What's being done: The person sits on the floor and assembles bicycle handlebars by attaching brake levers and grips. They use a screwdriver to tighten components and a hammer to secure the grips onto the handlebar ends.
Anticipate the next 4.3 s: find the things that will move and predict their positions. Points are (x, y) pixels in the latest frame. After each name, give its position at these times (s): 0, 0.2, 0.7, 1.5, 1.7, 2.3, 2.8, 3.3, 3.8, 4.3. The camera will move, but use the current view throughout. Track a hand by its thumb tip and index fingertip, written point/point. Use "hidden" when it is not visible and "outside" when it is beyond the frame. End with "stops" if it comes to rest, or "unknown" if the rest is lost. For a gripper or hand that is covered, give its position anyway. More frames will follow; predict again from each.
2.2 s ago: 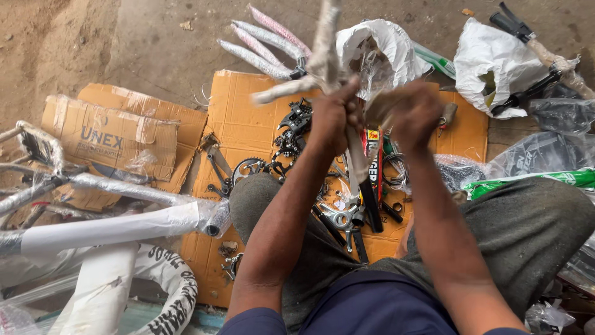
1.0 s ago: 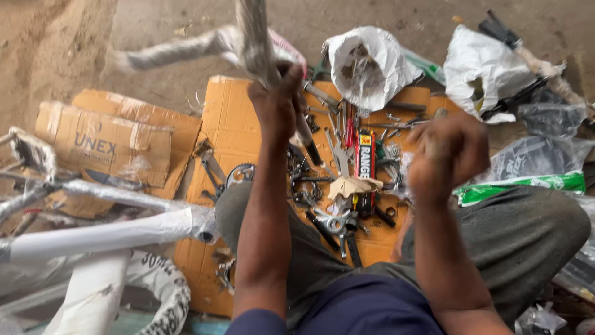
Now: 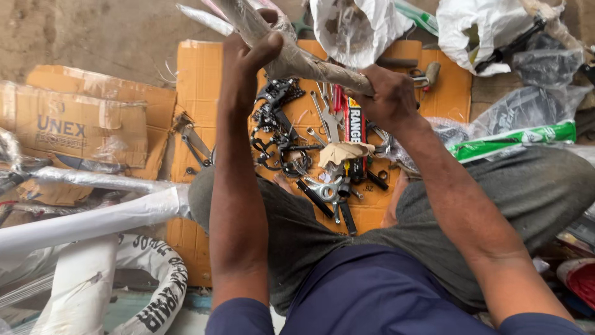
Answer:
wrapped black bicycle handlebar with stem: (277, 54) (292, 69) (303, 69) (265, 72) (242, 41) (218, 54) (182, 19) (175, 18) (184, 25) (185, 24)
clear plastic wrap strip: hidden hidden hidden hidden hidden hidden (374, 85) (383, 87) (386, 79) (378, 90)
left hand: (274, 44)/(269, 17) (313, 65)/(301, 43) (329, 75)/(317, 57) (302, 67)/(303, 62) (291, 44)/(296, 25) (240, 42)/(249, 44) (191, 17)/(217, 25) (192, 16)/(216, 18) (197, 13)/(218, 22) (206, 13)/(225, 22)
right hand: (347, 87)/(358, 78) (351, 102)/(352, 95) (341, 114)/(343, 107) (341, 64)/(338, 46) (333, 52)/(336, 44) (349, 104)/(354, 66) (396, 104)/(395, 87) (404, 74)/(402, 88) (374, 112)/(382, 90) (378, 94)/(382, 89)

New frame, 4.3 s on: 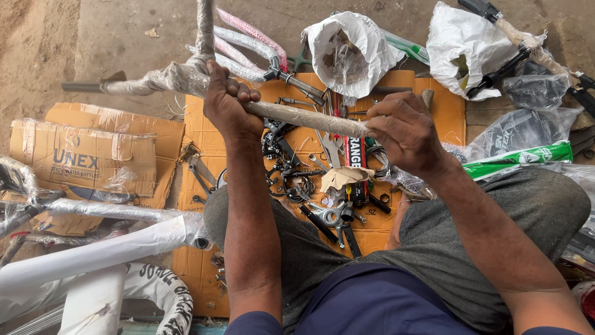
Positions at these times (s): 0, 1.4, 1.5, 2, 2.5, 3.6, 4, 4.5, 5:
wrapped black bicycle handlebar with stem: (190, 77) (210, 73) (210, 66) (227, 68) (225, 73) (246, 62) (179, 50) (215, 67) (242, 49)
clear plastic wrap strip: (364, 127) (339, 153) (335, 162) (339, 118) (317, 150) (296, 144) (294, 173) (300, 160) (300, 160)
brown paper wrapping strip: (311, 119) (327, 124) (322, 126) (330, 132) (330, 136) (330, 147) (292, 117) (305, 125) (313, 153)
left hand: (208, 65)/(225, 71) (227, 63)/(238, 70) (237, 62)/(248, 72) (250, 63)/(261, 67) (248, 69)/(261, 80) (272, 70)/(284, 67) (209, 57)/(222, 62) (253, 64)/(262, 81) (263, 66)/(276, 74)
right hand: (365, 131)/(368, 126) (335, 187)/(334, 180) (334, 199)/(328, 189) (330, 188)/(326, 181) (330, 154)/(333, 142) (313, 116)/(298, 113) (340, 184)/(337, 181) (311, 144)/(314, 126) (320, 171)/(303, 169)

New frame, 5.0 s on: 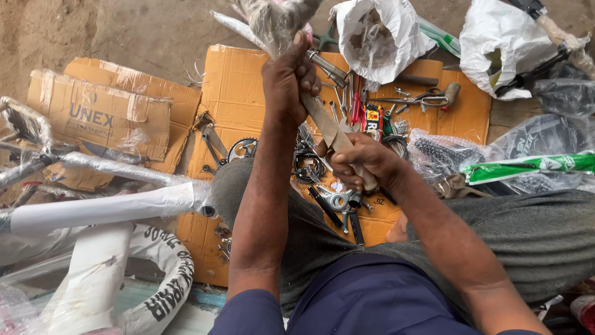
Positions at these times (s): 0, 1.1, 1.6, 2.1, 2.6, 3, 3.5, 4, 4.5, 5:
wrapped black bicycle handlebar with stem: (277, 20) (245, 29) (259, 33) (189, 33) (222, 52) (232, 55) (247, 56) (261, 60) (266, 65) (274, 66)
crumpled brown wrapping paper: hidden hidden hidden (344, 156) (344, 156) (360, 137) (390, 108) (374, 114) (372, 16) (372, 21)
clear plastic wrap strip: (317, 145) (317, 145) (317, 145) (317, 145) (317, 145) (337, 156) (386, 138) (376, 120) (367, 12) hidden
brown paper wrapping strip: (335, 138) (322, 114) (323, 126) (346, 197) (357, 129) (330, 146) (392, 110) (374, 116) (375, 14) (372, 19)
clear plastic stem wrapping: hidden hidden hidden hidden hidden hidden hidden hidden (305, 26) (320, 30)
left hand: (296, 42)/(308, 51) (284, 32)/(290, 51) (291, 37)/(293, 54) (220, 22)/(226, 41) (244, 38)/(251, 58) (258, 49)/(262, 65) (270, 54)/(275, 67) (288, 59)/(293, 68) (294, 71)/(294, 82) (304, 77)/(304, 86)
right hand: (340, 156)/(322, 153) (320, 140)/(333, 118) (338, 170)/(327, 165) (367, 203)/(368, 194) (354, 137)/(370, 136) (357, 148)/(351, 140) (395, 124)/(395, 124) (369, 121)/(369, 110) (365, 41)/(367, 22) (368, 60)/(362, 52)

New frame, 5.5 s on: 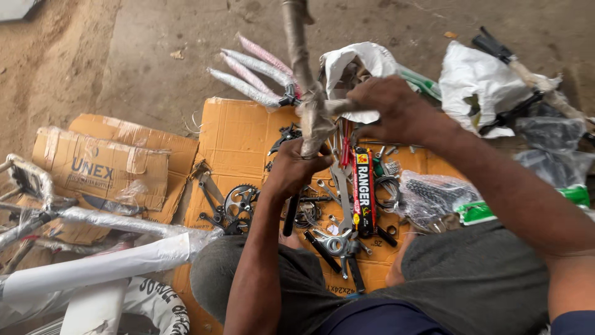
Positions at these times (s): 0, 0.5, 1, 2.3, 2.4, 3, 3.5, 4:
wrapped black bicycle handlebar with stem: (314, 112) (334, 108) (281, 128) (264, 131) (271, 125) (276, 119) (282, 119) (287, 126)
clear plastic stem wrapping: (344, 106) (337, 161) (330, 213) (330, 234) (333, 220) (370, 176) (355, 169) (368, 193)
left hand: (330, 160)/(324, 156) (348, 152)/(325, 135) (307, 133)/(305, 126) (295, 128)/(292, 124) (296, 127)/(291, 126) (299, 119)/(293, 113) (301, 122)/(295, 115) (312, 117)/(302, 114)
right hand: (356, 130)/(353, 96) (342, 161)/(345, 158) (361, 195)/(350, 194) (320, 244)/(316, 256) (347, 225)/(349, 238) (362, 178)/(354, 174) (369, 182)/(365, 182) (345, 193)/(340, 188)

